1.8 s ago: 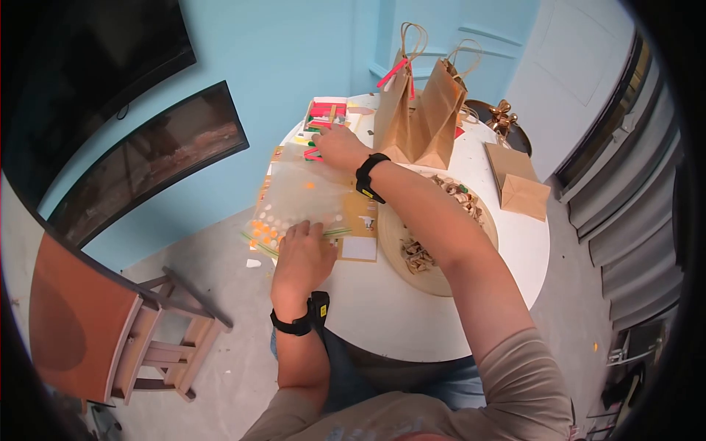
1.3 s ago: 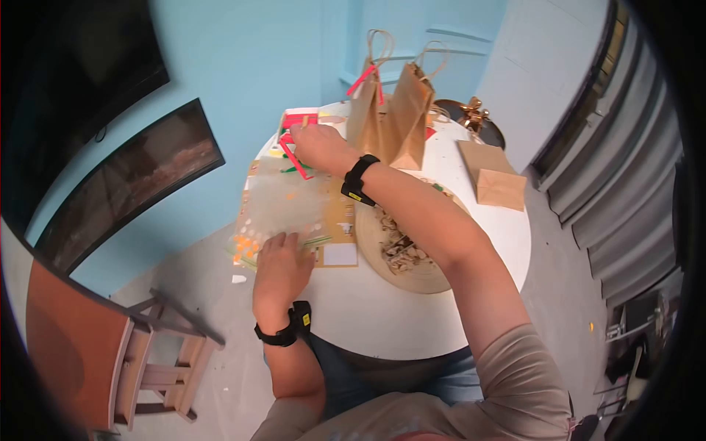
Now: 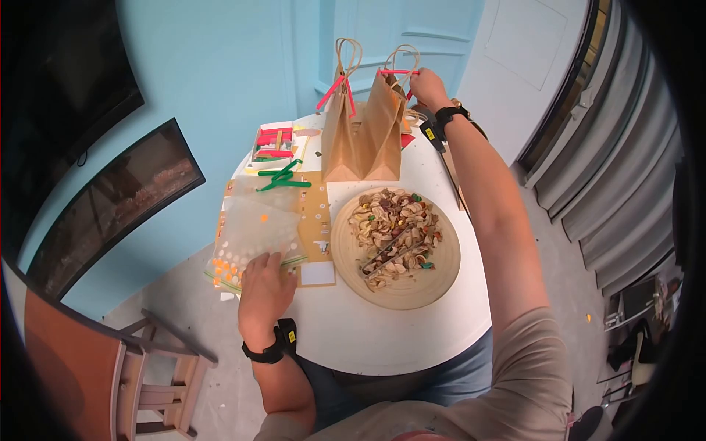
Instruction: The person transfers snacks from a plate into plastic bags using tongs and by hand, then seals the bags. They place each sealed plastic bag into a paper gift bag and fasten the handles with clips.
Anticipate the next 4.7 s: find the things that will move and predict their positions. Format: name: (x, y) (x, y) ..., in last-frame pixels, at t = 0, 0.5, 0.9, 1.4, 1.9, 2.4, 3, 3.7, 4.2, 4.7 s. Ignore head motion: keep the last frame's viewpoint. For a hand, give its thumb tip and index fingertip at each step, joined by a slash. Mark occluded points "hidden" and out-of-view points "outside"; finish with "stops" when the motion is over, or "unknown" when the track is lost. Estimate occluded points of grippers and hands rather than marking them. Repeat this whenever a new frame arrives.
pink sealing clip: (404, 74) (384, 77) (371, 75) (382, 84) (370, 87) (375, 90) (381, 100) (384, 92) stops
flat folded brown paper bag: (455, 182) (455, 182) (455, 182) (455, 182) (455, 182) (455, 182) (455, 182) (455, 182) (531, 191) (493, 285)
left hand: (289, 276)/(279, 258) (289, 278)/(278, 258) (288, 280)/(278, 258) (288, 281)/(277, 262) (288, 280)/(278, 263) (288, 281)/(278, 262) (288, 282)/(278, 261) (292, 274)/(279, 249) (312, 266)/(301, 242) (351, 271)/(374, 252)
right hand: (413, 76)/(414, 83) (394, 75)/(398, 71) (382, 68)/(382, 67) (397, 73)/(397, 73) (385, 82)/(378, 74) (379, 82)/(385, 79) (383, 78)/(390, 75) (474, 146)/(475, 146) (502, 166)/(496, 164) (535, 308)/(533, 306)

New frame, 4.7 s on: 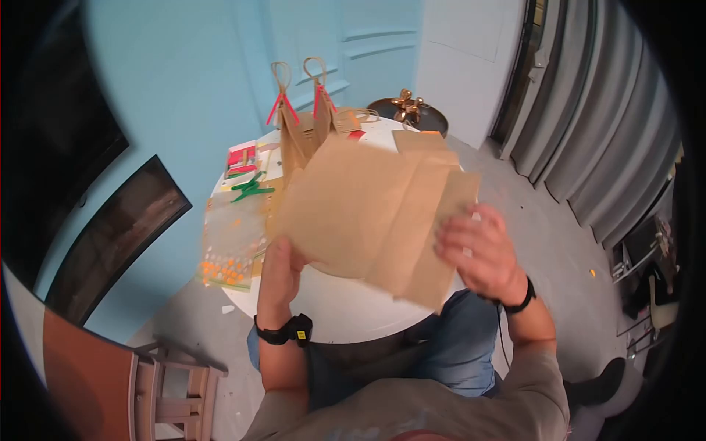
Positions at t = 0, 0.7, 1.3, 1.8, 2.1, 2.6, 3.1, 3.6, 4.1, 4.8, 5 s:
flat folded brown paper bag: (373, 218) (436, 141) (421, 139) (422, 153) (405, 155) stops
clear zip bag with orange dots: (234, 237) (234, 237) (234, 237) (234, 237) (234, 237) (235, 238) (251, 189) (402, 228) (398, 240) (385, 239) (394, 244)
left hand: (285, 237)/(307, 223) (266, 232)/(279, 220) (258, 230)/(265, 220) (263, 228)/(267, 220) (250, 231)/(245, 222) (247, 272)/(238, 266) (254, 251)/(255, 242) (384, 277)/(393, 264) (356, 264)/(348, 255) (361, 256)/(359, 267) (373, 261)/(372, 269)
right hand: (457, 245)/(446, 241) (492, 144)/(490, 135) (441, 149)/(432, 139) (423, 160)/(428, 151) (405, 165)/(410, 154) (396, 167)/(400, 143) (402, 217)/(372, 216) (437, 205)/(420, 211) (403, 240)/(416, 230) (377, 272)/(382, 271) (374, 270)/(387, 272)

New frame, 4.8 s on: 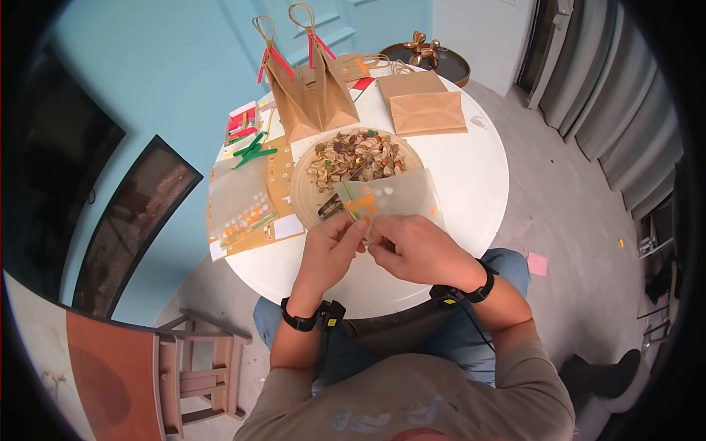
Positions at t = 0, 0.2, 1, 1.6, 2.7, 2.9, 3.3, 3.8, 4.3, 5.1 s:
clear zip bag with orange dots: (392, 202) (402, 207) (396, 209) (459, 179) (472, 174) (469, 174) (472, 173) (479, 174) (478, 176) (459, 183)
metal tongs: (334, 201) (334, 201) (334, 201) (354, 178) (313, 166) (320, 138) (333, 157) (352, 154) (372, 154) (307, 186)
left hand: (362, 224)/(362, 236) (375, 230)/(374, 240) (356, 214)/(351, 220) (357, 198)/(343, 189) (313, 167)/(296, 173) (318, 145)/(300, 151) (334, 155)/(313, 158) (354, 153)/(332, 155) (381, 162)/(358, 159) (306, 196)/(289, 204)
right hand: (377, 245)/(385, 242) (373, 243)/(390, 244) (413, 224)/(409, 194) (486, 160)/(490, 168) (501, 153)/(503, 160) (498, 153)/(500, 160) (502, 151)/(502, 157) (507, 153)/(507, 156) (507, 153)/(506, 157) (485, 155)/(485, 158)

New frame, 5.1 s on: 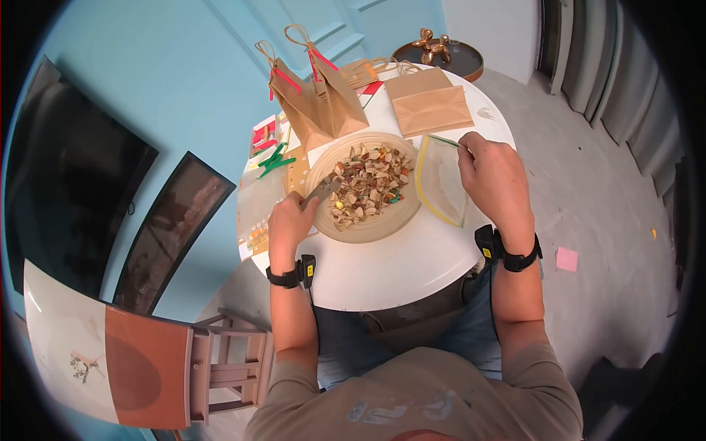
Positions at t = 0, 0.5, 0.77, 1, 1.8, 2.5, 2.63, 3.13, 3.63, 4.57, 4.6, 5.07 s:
clear zip bag with orange dots: (443, 180) (436, 181) (429, 187) (420, 190) (426, 177) stops
metal tongs: (320, 191) (326, 196) (328, 189) (331, 190) (326, 184) (338, 178) (338, 179) (379, 193) (357, 177) stops
left hand: (315, 200)/(302, 208) (326, 202)/(312, 207) (324, 200)/(311, 205) (324, 201)/(311, 204) (322, 196)/(305, 195) (332, 188)/(317, 191) (331, 189)/(317, 192) (367, 207)/(351, 199) (353, 186)/(334, 182) (349, 186)/(338, 187) (349, 186)/(337, 186) (353, 181)/(339, 179)
right hand: (466, 149)/(468, 152) (453, 153)/(456, 157) (431, 161)/(439, 166) (421, 163)/(428, 172) (432, 150)/(437, 160) (433, 151)/(437, 162) (432, 152)/(436, 163) (425, 155)/(430, 165) (432, 152)/(437, 163) unknown

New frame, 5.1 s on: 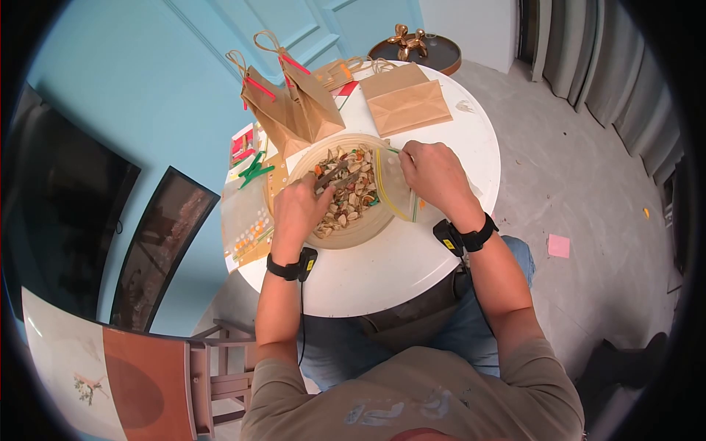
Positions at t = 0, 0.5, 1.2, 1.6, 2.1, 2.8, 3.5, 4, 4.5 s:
clear zip bag with orange dots: (397, 181) (398, 182) (399, 178) (399, 178) (397, 179) (397, 181) (415, 166) (408, 171) (404, 174)
metal tongs: (335, 178) (333, 181) (336, 192) (337, 189) (334, 192) (360, 198) (340, 195) (342, 192) (331, 188)
left hand: (330, 187)/(315, 186) (329, 190)/(316, 191) (337, 209)/(320, 199) (333, 201)/(316, 201) (330, 201)/(316, 203) (359, 209)/(343, 199) (346, 206)/(326, 203) (337, 202)/(325, 201) (323, 199)/(310, 202)
right hand: (405, 154)/(409, 162) (404, 155)/(409, 162) (409, 150)/(414, 158) (410, 150)/(414, 161) (408, 151)/(412, 162) (406, 151)/(411, 162) (429, 137)/(432, 147) (420, 142)/(426, 152) (415, 146)/(420, 156)

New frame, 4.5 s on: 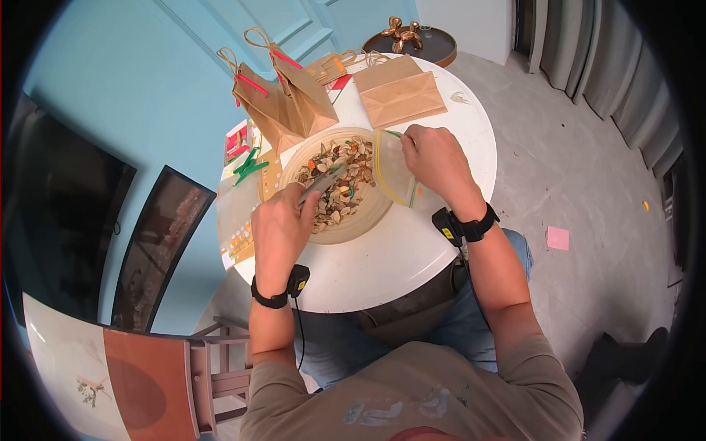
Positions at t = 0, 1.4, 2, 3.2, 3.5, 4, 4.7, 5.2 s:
metal tongs: (322, 183) (332, 194) (326, 182) (305, 208) (309, 204) (311, 193) (297, 198) (320, 189)
left hand: (314, 195)/(301, 197) (336, 197)/(319, 196) (320, 196)/(307, 202) (303, 213)/(288, 218) (308, 211)/(295, 217) (303, 204)/(292, 209) (287, 208)/(273, 217) (319, 195)/(304, 200)
right hand: (407, 139)/(413, 148) (419, 130)/(424, 142) (414, 134)/(419, 145) (403, 142)/(410, 152) (404, 143)/(411, 153) (403, 144)/(409, 154) (405, 145)/(411, 156) (399, 146)/(405, 157)

